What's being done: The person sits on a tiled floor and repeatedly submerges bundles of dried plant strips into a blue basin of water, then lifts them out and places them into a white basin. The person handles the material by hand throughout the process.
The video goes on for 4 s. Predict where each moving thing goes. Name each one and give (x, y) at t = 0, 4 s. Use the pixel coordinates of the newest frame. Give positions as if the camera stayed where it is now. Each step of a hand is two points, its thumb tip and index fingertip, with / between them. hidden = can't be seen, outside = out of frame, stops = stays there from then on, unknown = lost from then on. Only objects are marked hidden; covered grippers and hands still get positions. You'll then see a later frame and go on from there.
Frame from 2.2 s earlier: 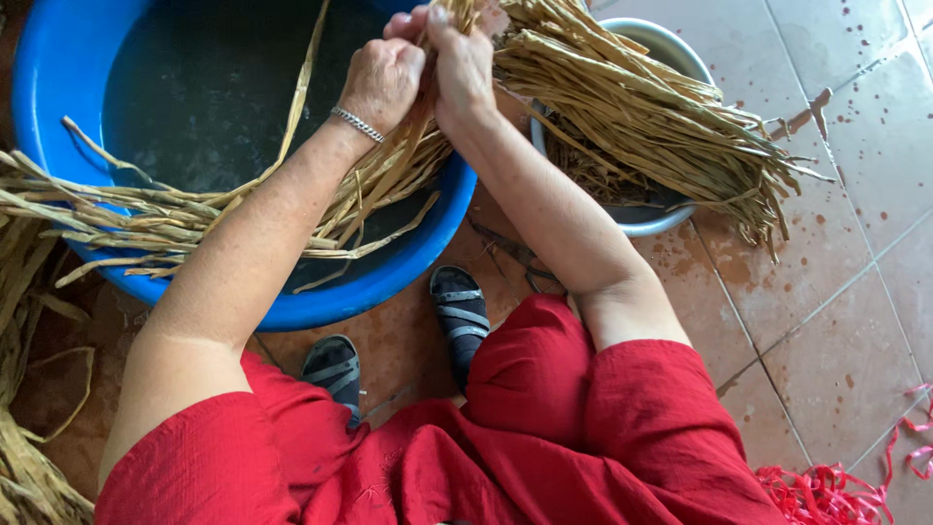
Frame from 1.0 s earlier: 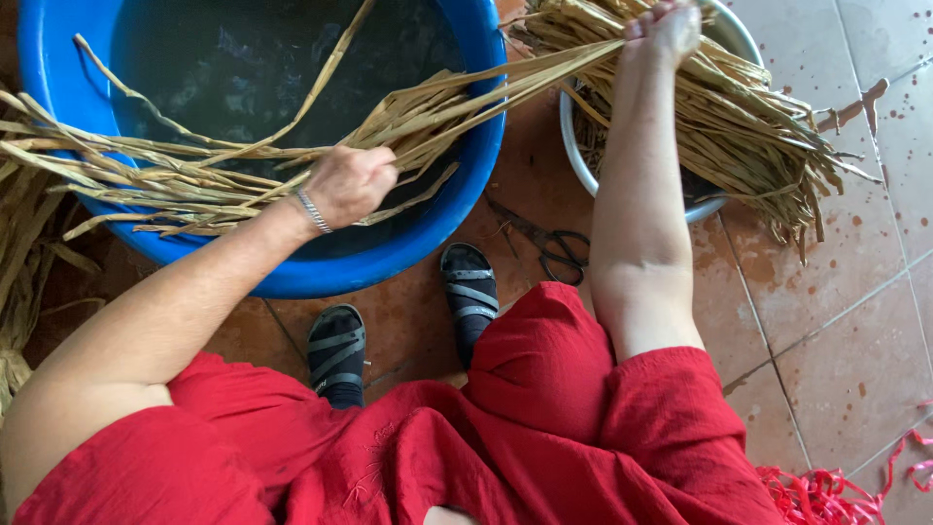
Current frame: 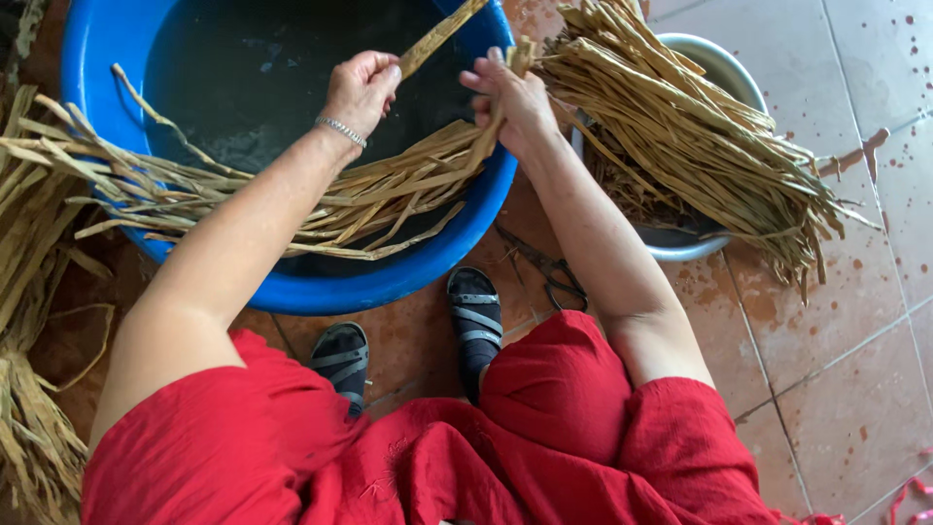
gathered bundle of dried plant strips: (478, 143) (458, 89)
left hand: (405, 64)/(409, 61) (378, 100)/(383, 94)
right hand: (495, 43)/(483, 57) outside/(536, 17)

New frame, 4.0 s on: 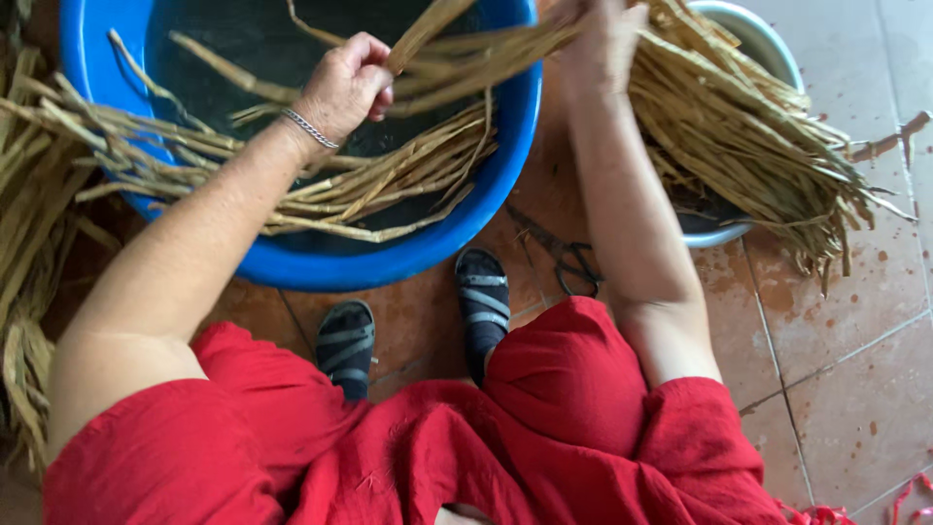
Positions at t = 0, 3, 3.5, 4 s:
left hand: (389, 72)/(394, 66) (346, 170)/(350, 177) (424, 145)/(416, 142) (391, 85)/(402, 92)

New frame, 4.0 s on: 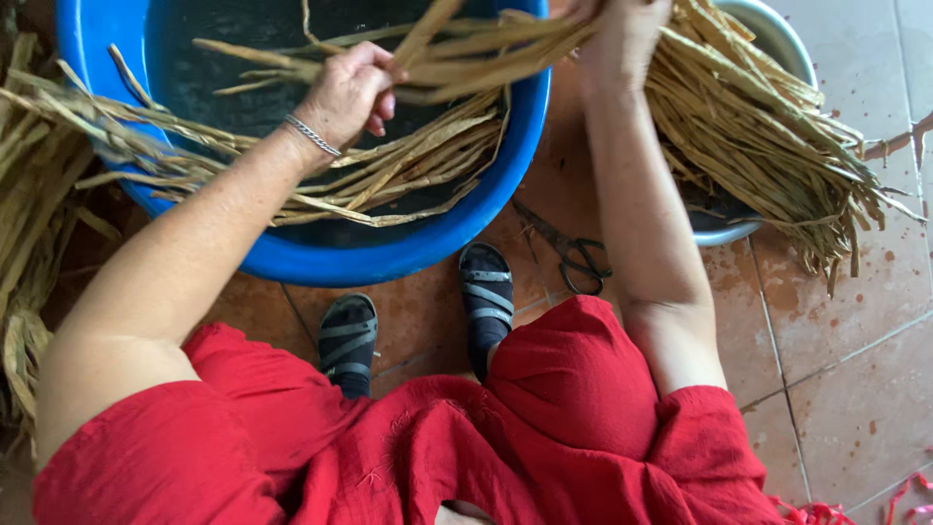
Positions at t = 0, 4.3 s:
left hand: (389, 75)/(400, 83) (326, 66)/(334, 69)

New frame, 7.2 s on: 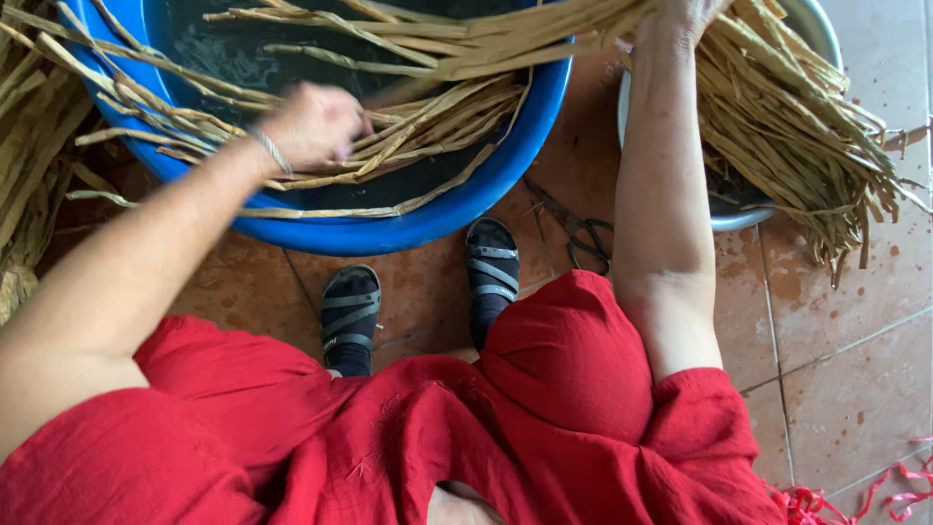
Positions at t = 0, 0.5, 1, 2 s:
left hand: (355, 114)/(361, 127) (433, 127)/(416, 108) (394, 60)/(404, 52) outside/(472, 27)

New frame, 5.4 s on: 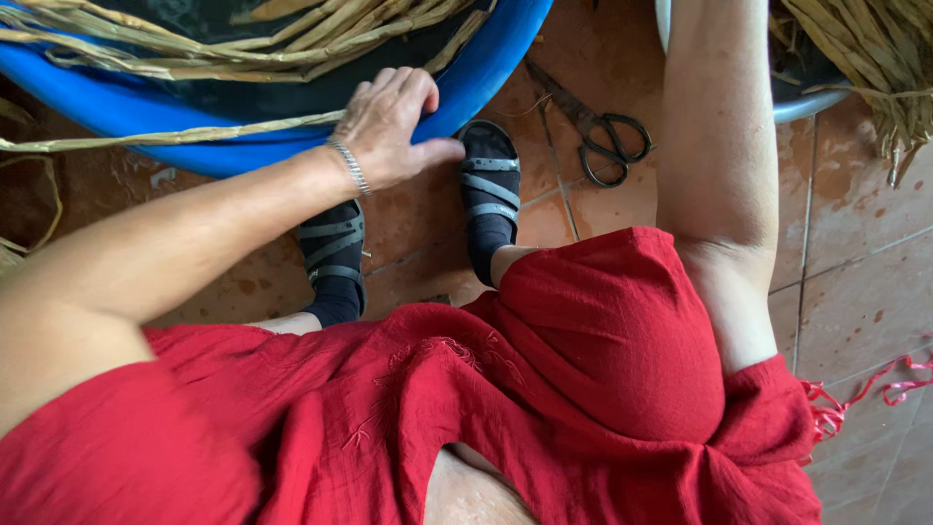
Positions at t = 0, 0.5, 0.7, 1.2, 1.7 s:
left hand: (458, 156)/(428, 105) (399, 48)/(377, 61) unknown

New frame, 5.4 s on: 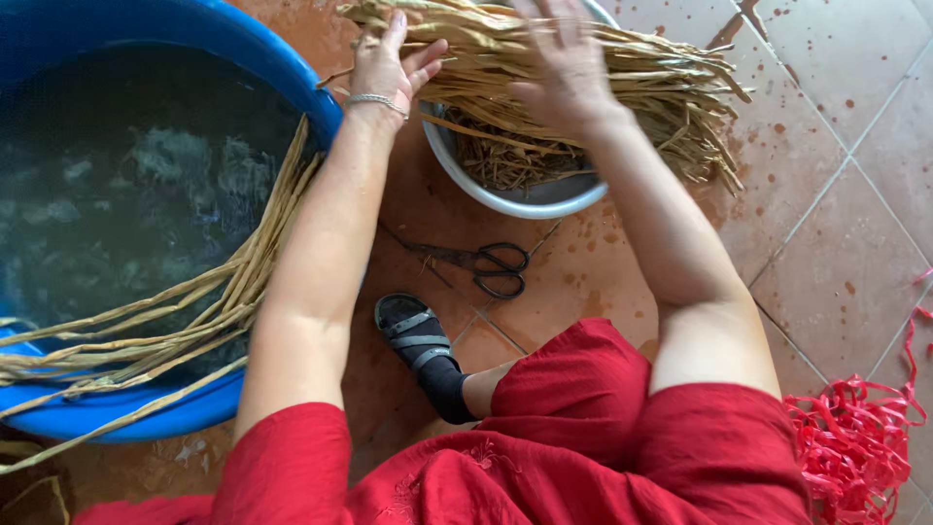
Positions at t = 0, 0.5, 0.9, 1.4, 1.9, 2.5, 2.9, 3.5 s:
single dried plant strip: (277, 197) (277, 197) (277, 191) (239, 150) (183, 146) (204, 165) (146, 172) (146, 172)
left hand: (398, 0)/outside (266, 146)/(264, 137) (285, 189)/(281, 183) (240, 173)/(244, 165) (192, 165)/(171, 151) (182, 171)/(186, 180) (148, 169)/(137, 160) (157, 176)/(152, 177)

